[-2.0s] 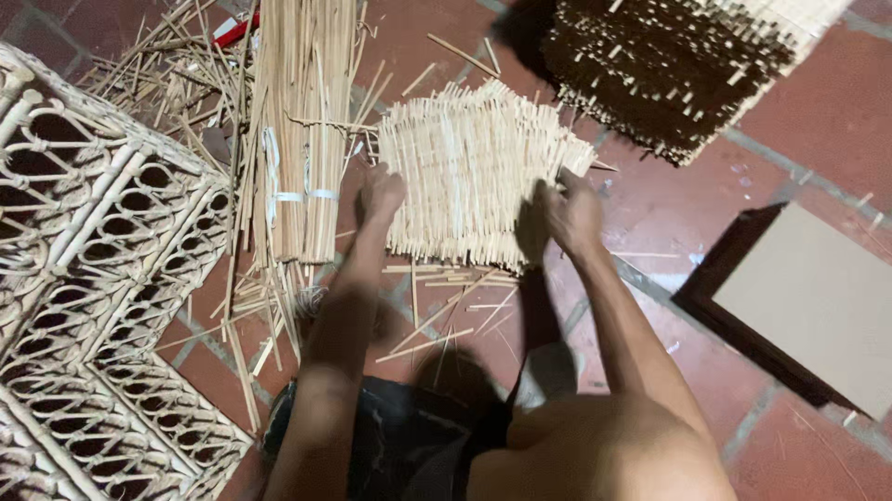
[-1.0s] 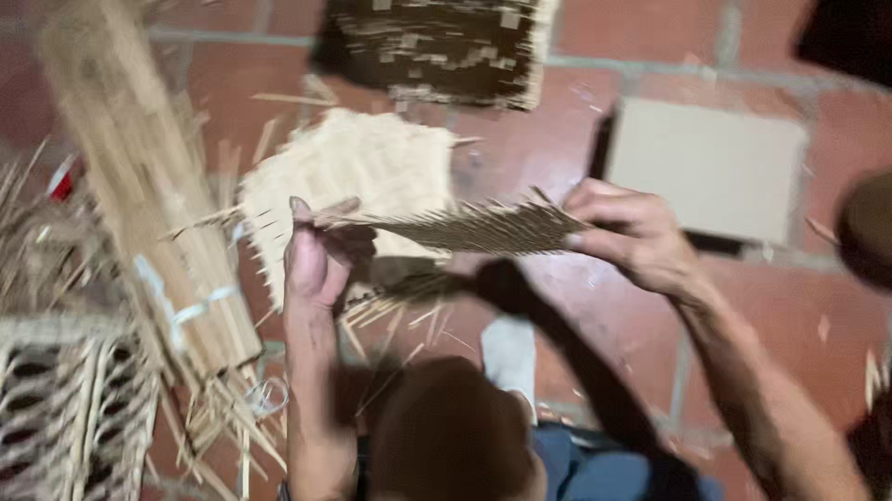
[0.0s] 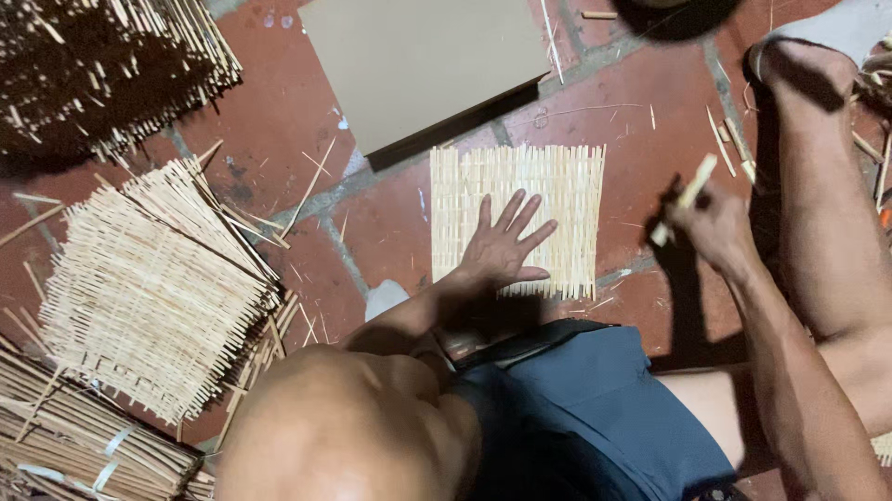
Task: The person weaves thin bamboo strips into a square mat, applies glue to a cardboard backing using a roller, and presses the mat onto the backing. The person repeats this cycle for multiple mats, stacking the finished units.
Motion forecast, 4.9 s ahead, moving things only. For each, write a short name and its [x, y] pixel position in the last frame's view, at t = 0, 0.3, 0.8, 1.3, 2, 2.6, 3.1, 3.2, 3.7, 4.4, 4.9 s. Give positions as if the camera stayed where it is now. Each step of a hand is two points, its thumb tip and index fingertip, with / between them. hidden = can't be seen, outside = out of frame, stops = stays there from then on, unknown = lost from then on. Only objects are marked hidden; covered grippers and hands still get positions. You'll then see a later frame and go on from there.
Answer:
square woven bamboo mat: [516, 220] [517, 222] [517, 222] [512, 220] [525, 217] [535, 222] stops
flat bamboo stick tool: [684, 199] [600, 118] [601, 106] [549, 121] [535, 113] [535, 114] [504, 128] [536, 129] [504, 175] [507, 136] [509, 145]
left hand: [546, 278]/[551, 222] [552, 285]/[561, 229] [550, 286]/[562, 229] [556, 282]/[564, 227] [542, 286]/[545, 224] [548, 292]/[550, 232] [545, 288]/[536, 242] [549, 288]/[547, 233] [545, 286]/[534, 237] [531, 284]/[516, 261] [528, 282]/[513, 262]
right hand: [678, 213]/[679, 202] [598, 117]/[589, 122] [597, 104]/[589, 108] [552, 117]/[546, 123] [528, 108]/[523, 118] [527, 119]/[519, 127] [505, 124]/[499, 133] [528, 133]/[521, 138] [499, 189]/[510, 185] [493, 165]/[496, 169] [490, 167]/[494, 170]

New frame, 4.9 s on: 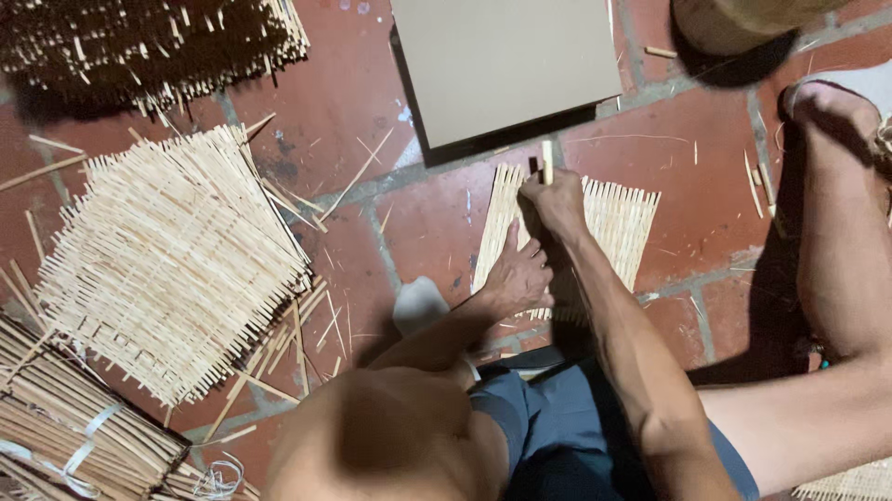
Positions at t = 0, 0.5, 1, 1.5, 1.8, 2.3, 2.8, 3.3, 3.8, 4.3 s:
square woven bamboo mat: [564, 245] [561, 243] [568, 240] [570, 250] [570, 254] [573, 254] [563, 246] [582, 227] [618, 215] [616, 222]
flat bamboo stick tool: [548, 166] [560, 171] [551, 180] [542, 195] [532, 206] [535, 207] [505, 195] [694, 326] [599, 318] [597, 318]
left hand: [549, 300]/[535, 279] [511, 202]/[515, 194] [507, 210]/[514, 198] [501, 214]/[506, 209] [496, 217]/[498, 211] [503, 214]/[508, 208] [487, 232]/[493, 220] [537, 269]/[535, 224] [593, 260]/[604, 216] [593, 268]/[608, 228]
right hand: [526, 184]/[529, 188] [528, 193]/[531, 192] [521, 202]/[525, 201] [517, 214]/[517, 214] [508, 219]/[514, 217] [514, 221]/[516, 222] [491, 218]/[510, 214] [673, 284]/[671, 287] [606, 328]/[612, 332] [598, 320]/[603, 327]

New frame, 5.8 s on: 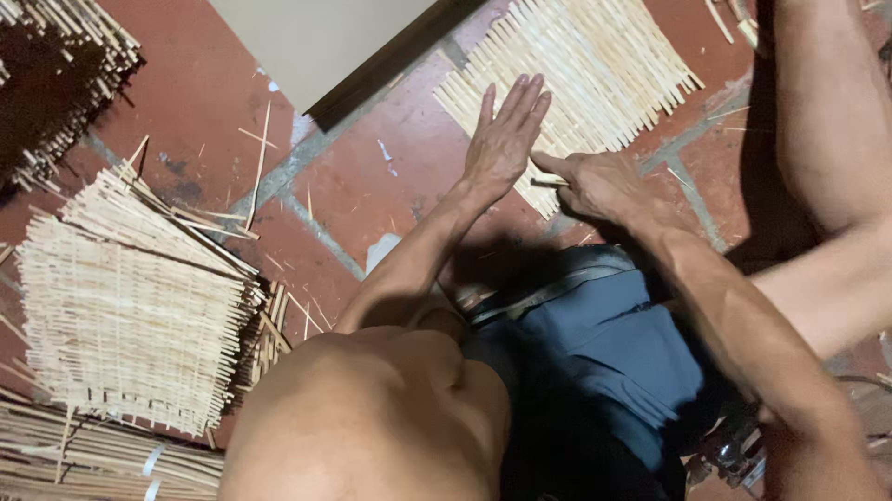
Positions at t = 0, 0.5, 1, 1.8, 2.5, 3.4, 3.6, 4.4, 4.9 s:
square woven bamboo mat: [569, 90] [567, 89] [569, 82] [570, 82] [566, 90] [552, 69] [548, 74] [613, 109] [615, 121]
flat bamboo stick tool: [553, 181] [549, 190] [549, 173] [555, 163] [657, 156] [684, 193] stops
left hand: [533, 128]/[546, 91] [544, 134]/[548, 90] [548, 137]/[548, 92] [551, 168]/[567, 110] [515, 187]/[540, 161] [508, 189]/[524, 169] [502, 190]/[529, 159] [474, 109]/[501, 98] [528, 146]/[549, 137]
right hand: [566, 190]/[534, 155] [561, 195]/[559, 189] [556, 189]/[563, 186] [566, 192]/[568, 195] [616, 171]/[607, 192] [568, 171]/[580, 173] [575, 170]/[584, 171] [540, 146]/[561, 126] [563, 125]/[578, 116]

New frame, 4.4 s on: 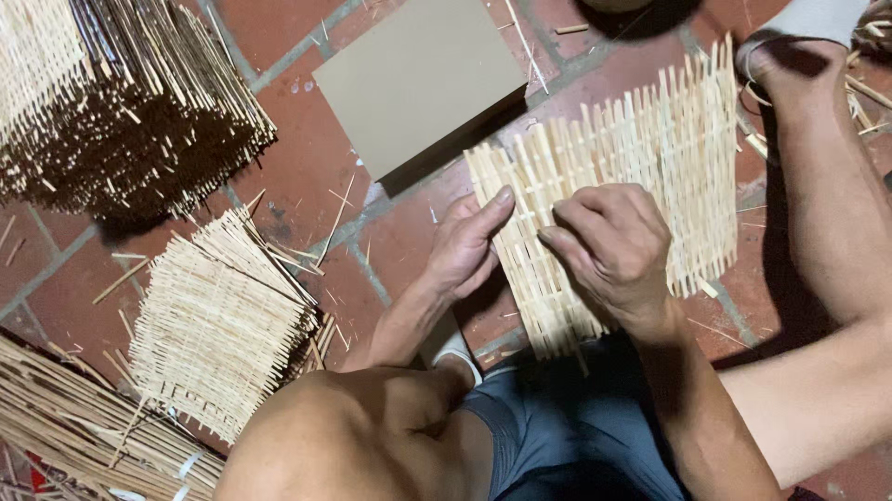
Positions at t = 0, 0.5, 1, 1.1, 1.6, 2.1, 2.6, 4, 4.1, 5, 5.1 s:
square woven bamboo mat: [613, 202] [613, 211] [628, 193] [628, 191] [587, 168] [575, 182] stops
flat bamboo stick tool: [705, 288] [705, 288] [705, 288] [705, 288] [705, 288] [705, 288] [705, 288] [609, 286] [607, 286] [631, 255] [629, 251]
left hand: [505, 194]/[529, 188] [546, 225]/[566, 221] [536, 240]/[573, 201] [540, 236]/[570, 208] [555, 235]/[569, 209] [552, 281]/[568, 244] [553, 289]/[571, 266] [585, 253]/[593, 205] [584, 253]/[593, 206] [593, 230]/[601, 184] [589, 233]/[597, 190]
right hand: [550, 224]/[565, 210] [567, 209]/[576, 203] [570, 229]/[585, 215] [570, 230]/[592, 221] [636, 251]/[623, 246] [596, 280]/[589, 273] [585, 281]/[589, 276] [629, 304]/[626, 300] [623, 302]/[620, 299] [640, 268]/[644, 267] [634, 264]/[634, 258]

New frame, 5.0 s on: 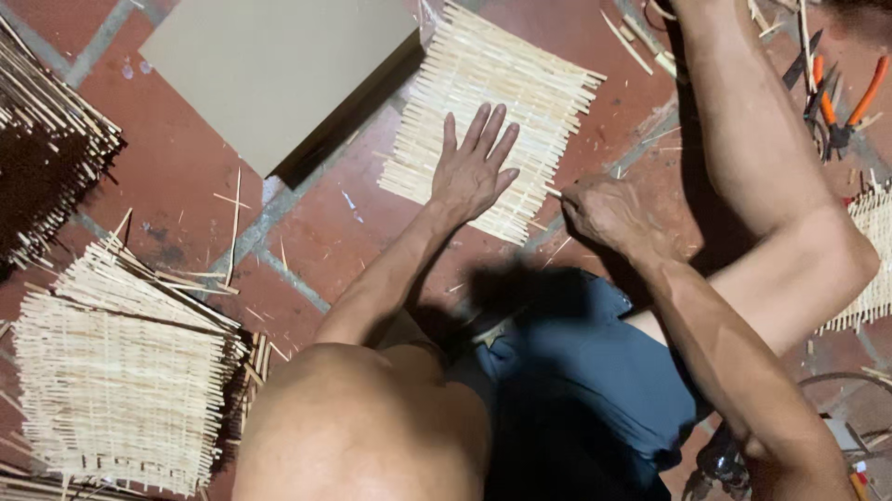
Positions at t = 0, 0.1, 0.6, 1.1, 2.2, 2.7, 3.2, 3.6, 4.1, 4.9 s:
square woven bamboo mat: [491, 122] [489, 124] [490, 137] [489, 136] [488, 141] [484, 169] [485, 167] [486, 168] [484, 160] [478, 161]
flat bamboo stick tool: [557, 195] [555, 193] [575, 192] [566, 178] [604, 158] [513, 16] [503, 18] [506, 7] [445, 60] [448, 45]
left hand: [517, 172]/[516, 121] [514, 176]/[513, 128] [513, 192]/[518, 145] [524, 174]/[529, 126] [547, 161]/[558, 115] [562, 197]/[562, 134] [561, 204]/[564, 136] [558, 203]/[558, 136] [535, 209]/[521, 148] [531, 184]/[523, 136]
right hand: [568, 202]/[571, 200] [561, 199]/[561, 193] [587, 204]/[585, 196] [565, 191]/[567, 190] [608, 172]/[614, 168] [516, 14]/[510, 3] [506, 23]/[510, 10] [512, 3]/[506, 1] [449, 54]/[448, 49] [450, 36]/[445, 36]

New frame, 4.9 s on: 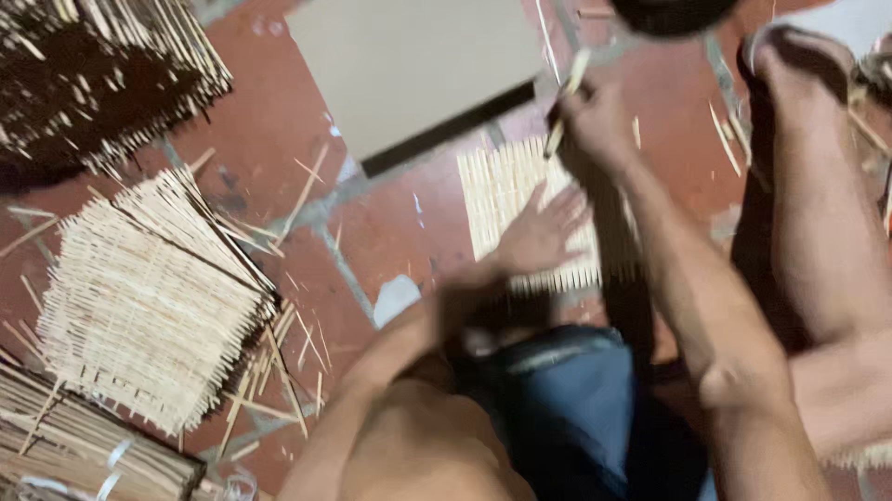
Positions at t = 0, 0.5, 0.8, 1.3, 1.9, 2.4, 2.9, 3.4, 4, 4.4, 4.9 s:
square woven bamboo mat: [549, 212] [462, 231] stops
flat bamboo stick tool: [566, 103] [670, 169] [671, 173] [674, 164] [683, 188] stops
left hand: [593, 248]/[597, 199] [448, 266]/[446, 257] [454, 251]/[452, 238] [471, 237]/[462, 223] [388, 265]/[381, 254] [394, 280]/[390, 270] [393, 258]/[389, 252] [394, 266]/[387, 259] [400, 262]/[391, 273] [406, 263]/[395, 272] [409, 262]/[399, 270]
right hand: [562, 90]/[556, 87] [677, 173]/[690, 162] [654, 192]/[653, 179] [637, 182]/[642, 173] [576, 166]/[576, 156] outside outside outside outside outside outside

